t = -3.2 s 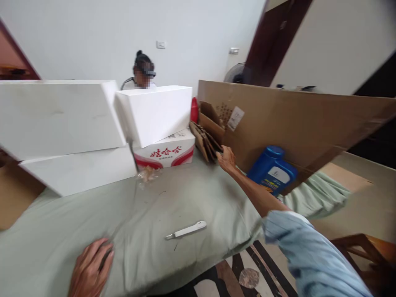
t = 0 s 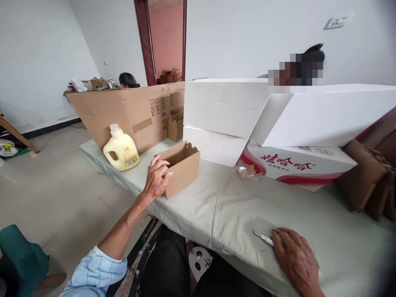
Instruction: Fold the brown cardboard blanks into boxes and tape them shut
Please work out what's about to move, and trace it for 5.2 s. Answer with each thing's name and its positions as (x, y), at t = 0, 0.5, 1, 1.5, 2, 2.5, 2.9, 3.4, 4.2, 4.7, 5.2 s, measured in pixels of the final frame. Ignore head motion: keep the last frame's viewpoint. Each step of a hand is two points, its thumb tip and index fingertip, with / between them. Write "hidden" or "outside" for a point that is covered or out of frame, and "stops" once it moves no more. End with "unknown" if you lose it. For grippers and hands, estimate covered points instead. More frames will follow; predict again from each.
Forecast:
small brown cardboard box: (179, 168) (204, 200) (201, 200) (199, 196) (199, 200) (210, 206) (211, 205) (221, 215) (216, 212) (220, 215) (217, 219)
white utility knife: (270, 242) (270, 242) (270, 242) (270, 242) (270, 242) (270, 242) (270, 242) (270, 242) (270, 242) (292, 254) (308, 235)
left hand: (169, 172)/(168, 175) (187, 207)/(189, 198) (180, 208)/(181, 194) (179, 214)/(170, 180) (179, 215)/(175, 187) (185, 241)/(180, 198) (187, 223)/(184, 199) (198, 227)/(190, 193) (190, 223)/(181, 180) (189, 224)/(190, 192) (185, 227)/(185, 194)

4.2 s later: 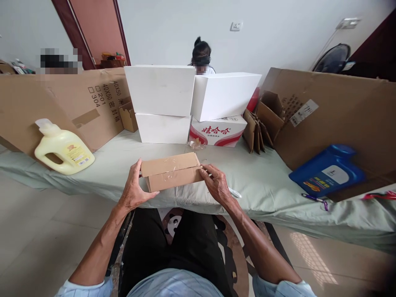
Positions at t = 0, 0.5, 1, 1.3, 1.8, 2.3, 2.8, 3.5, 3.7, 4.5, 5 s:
white utility knife: (233, 191) (225, 186) (227, 169) (192, 174) (182, 176) (184, 183) (182, 183) (184, 181) (186, 180) (210, 168) (223, 182)
left hand: (157, 189)/(140, 157) (156, 190)/(150, 164) (152, 193)/(146, 166) (152, 194)/(146, 167) (154, 196)/(150, 168) (154, 196)/(151, 168) (155, 196)/(152, 168) (155, 196)/(152, 168) (155, 196)/(152, 168) (158, 195)/(152, 167) (152, 200)/(143, 163)
right hand: (201, 169)/(196, 169) (232, 190)/(233, 192) (232, 175)/(229, 182) (204, 177)/(203, 182) (195, 180)/(191, 179) (196, 187)/(189, 183) (196, 185)/(191, 185) (197, 182)/(194, 185) (196, 182)/(198, 187) (217, 171)/(216, 172) (228, 181)/(225, 182)

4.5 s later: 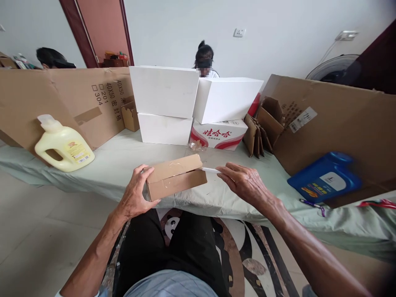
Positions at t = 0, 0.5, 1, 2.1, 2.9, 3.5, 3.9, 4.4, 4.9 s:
white utility knife: (212, 171) (223, 185) (238, 193) stops
left hand: (158, 195)/(154, 167) (153, 200)/(145, 163) (152, 180)/(152, 166) (157, 154)/(145, 164) unknown
right hand: (218, 174)/(217, 175) (228, 184)/(225, 185) (196, 185)/(194, 177) (194, 187)/(197, 194) (194, 191)/(198, 200) (192, 187)/(197, 194) stops

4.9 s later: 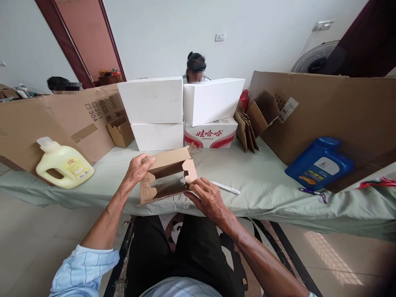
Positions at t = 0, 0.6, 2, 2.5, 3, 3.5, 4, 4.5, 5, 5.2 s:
small brown cardboard box: (167, 175) (168, 176) (169, 177) (169, 177) (167, 176) (164, 174) (159, 172) (164, 185) (165, 173) (165, 173)
left hand: (156, 158)/(150, 165) (156, 159)/(150, 166) (157, 160)/(151, 166) (157, 160)/(152, 166) (150, 169)/(153, 160) (147, 178)/(154, 165) (137, 178)/(141, 174) (144, 210)/(144, 190) (148, 203)/(141, 179) (149, 200)/(140, 175)
right hand: (186, 190)/(190, 196) (186, 192)/(190, 196) (186, 192)/(190, 196) (187, 192)/(191, 197) (186, 190)/(187, 189) (181, 188)/(185, 190) (178, 185)/(184, 187) (186, 199)/(189, 202) (185, 183)/(188, 178) (184, 182)/(188, 173)

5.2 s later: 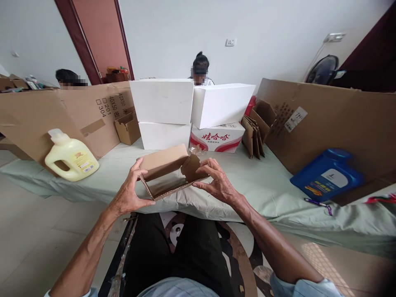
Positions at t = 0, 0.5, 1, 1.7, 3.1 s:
left hand: (155, 199)/(148, 173) (155, 198)/(148, 171) (156, 199)/(147, 172) (156, 199)/(149, 171) (145, 193)/(141, 161)
right hand: (193, 184)/(196, 175) (200, 166)/(199, 168) (204, 166)/(203, 167) (203, 167)/(204, 167) (194, 194)/(191, 162)

